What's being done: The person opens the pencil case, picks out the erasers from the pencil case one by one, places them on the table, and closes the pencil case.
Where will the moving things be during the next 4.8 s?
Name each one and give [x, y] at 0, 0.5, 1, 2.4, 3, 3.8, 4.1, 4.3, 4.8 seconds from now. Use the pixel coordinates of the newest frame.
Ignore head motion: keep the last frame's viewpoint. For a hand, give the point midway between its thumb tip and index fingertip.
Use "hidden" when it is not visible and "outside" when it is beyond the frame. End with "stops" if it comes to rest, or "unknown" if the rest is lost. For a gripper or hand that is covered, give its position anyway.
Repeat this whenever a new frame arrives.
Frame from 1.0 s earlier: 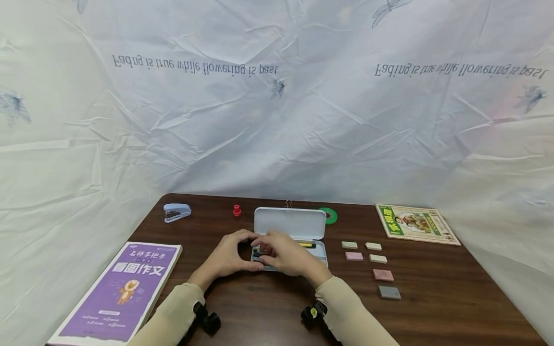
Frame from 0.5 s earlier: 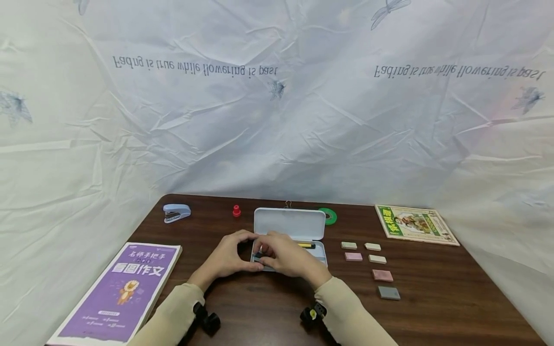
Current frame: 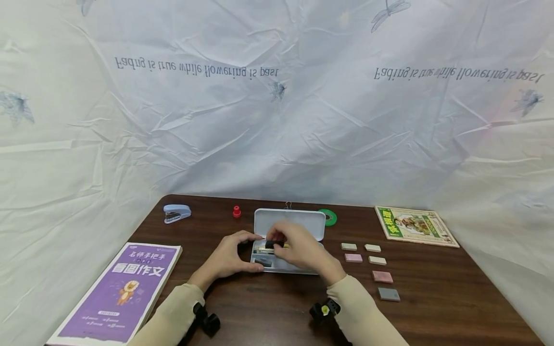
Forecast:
black eraser: [274, 244] [321, 231] [354, 251] [357, 275] stops
blue-gray eraser: [263, 261] [263, 261] [263, 261] [263, 261] [263, 261] [263, 261] [260, 261] [260, 261] [287, 235]
right hand: [272, 246] [322, 234] [354, 255] [332, 244] [288, 228] [260, 261] [260, 264] [261, 264] [287, 237]

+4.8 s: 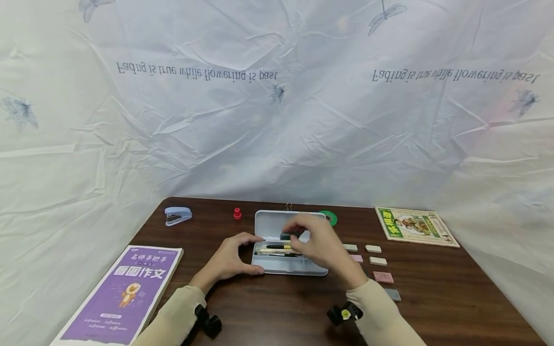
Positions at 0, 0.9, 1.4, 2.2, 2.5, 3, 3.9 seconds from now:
pale blue pencil case: [290, 243] [290, 243] [290, 243] [290, 243] [290, 243] [290, 243] [290, 255]
blue-gray eraser: [287, 236] [362, 246] [364, 278] [367, 297] stops
right hand: [288, 238] [364, 249] [367, 285] [365, 303] [366, 302] [358, 258] [319, 255]

